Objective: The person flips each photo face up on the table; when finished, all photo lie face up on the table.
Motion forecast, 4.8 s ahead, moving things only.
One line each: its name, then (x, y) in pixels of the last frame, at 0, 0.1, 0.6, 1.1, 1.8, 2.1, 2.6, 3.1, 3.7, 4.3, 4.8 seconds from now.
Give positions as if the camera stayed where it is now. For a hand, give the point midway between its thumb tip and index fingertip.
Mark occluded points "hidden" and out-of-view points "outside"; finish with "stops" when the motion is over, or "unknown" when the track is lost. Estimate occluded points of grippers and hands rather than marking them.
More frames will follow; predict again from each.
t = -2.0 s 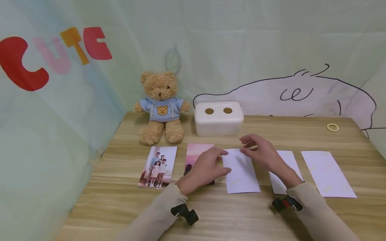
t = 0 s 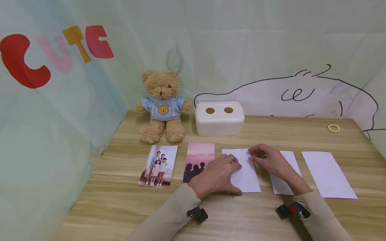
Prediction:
autumn forest photo: (241, 170) (241, 170) (241, 166) (240, 162) (241, 168) (241, 167) (243, 164) stops
left hand: (234, 179) (233, 179) (231, 175) (229, 172) (232, 175) (229, 166) (230, 159) (231, 154) (231, 152) stops
right hand: (241, 154) (241, 154) (243, 153) (243, 158) (243, 158) (243, 153) (242, 150) (238, 149) (236, 149) (233, 152) (233, 152)

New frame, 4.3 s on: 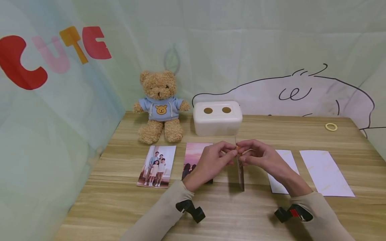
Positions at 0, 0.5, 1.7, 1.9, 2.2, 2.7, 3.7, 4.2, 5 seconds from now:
autumn forest photo: (239, 164) (240, 163) (236, 153) (237, 153) (237, 156) (235, 161) stops
left hand: (229, 150) (228, 150) (215, 145) (215, 145) (215, 147) (216, 155) (220, 152) (242, 152) (268, 163)
right hand: (231, 151) (231, 152) (241, 145) (241, 146) (240, 148) (238, 154) (241, 150) (262, 145) (283, 154)

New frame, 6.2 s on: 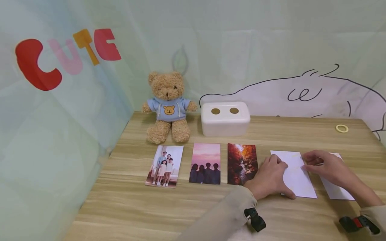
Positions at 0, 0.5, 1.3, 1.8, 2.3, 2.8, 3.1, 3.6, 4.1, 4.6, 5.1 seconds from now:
business group photo: (293, 173) (294, 172) (294, 168) (294, 170) (291, 164) (288, 162) (287, 161) (283, 159) (284, 162) (289, 158) (289, 156)
left hand: (283, 181) (282, 179) (281, 176) (280, 175) (279, 163) (276, 153) (274, 150) (272, 146) (273, 148) (270, 149) (268, 148)
right hand: (294, 162) (296, 161) (296, 162) (294, 158) (291, 147) (282, 144) (280, 144) (274, 149) (273, 150) (278, 149) (292, 145)

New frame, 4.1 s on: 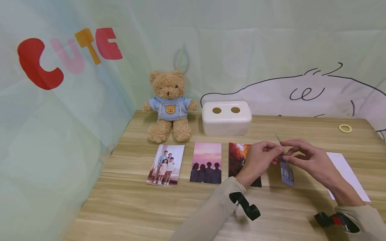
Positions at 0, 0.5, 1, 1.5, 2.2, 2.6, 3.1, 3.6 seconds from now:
business group photo: (285, 161) (290, 158) (291, 155) (292, 157) (291, 163) (289, 166) stops
left hand: (274, 148) (272, 149) (269, 148) (268, 148) (266, 154) (265, 159) stops
right hand: (274, 149) (280, 149) (294, 144) (293, 148) (290, 152) (288, 157) (287, 159) (287, 160)

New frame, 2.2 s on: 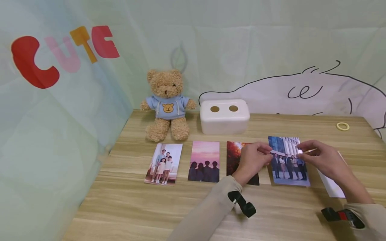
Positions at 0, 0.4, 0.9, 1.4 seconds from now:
right hand: (288, 151) (286, 155) (285, 157) (284, 158)

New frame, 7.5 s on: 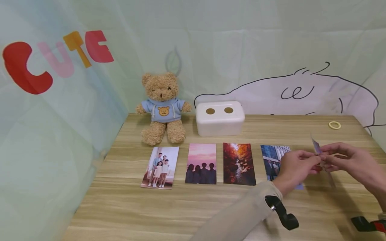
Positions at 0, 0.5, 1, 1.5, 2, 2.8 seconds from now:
purple sunset photo: (323, 161) (322, 160) (321, 164) (320, 167) stops
left hand: (311, 157) (303, 160) (297, 161) (297, 166) (297, 168) (299, 170)
right hand: (311, 153) (313, 154) (319, 157) (319, 159) stops

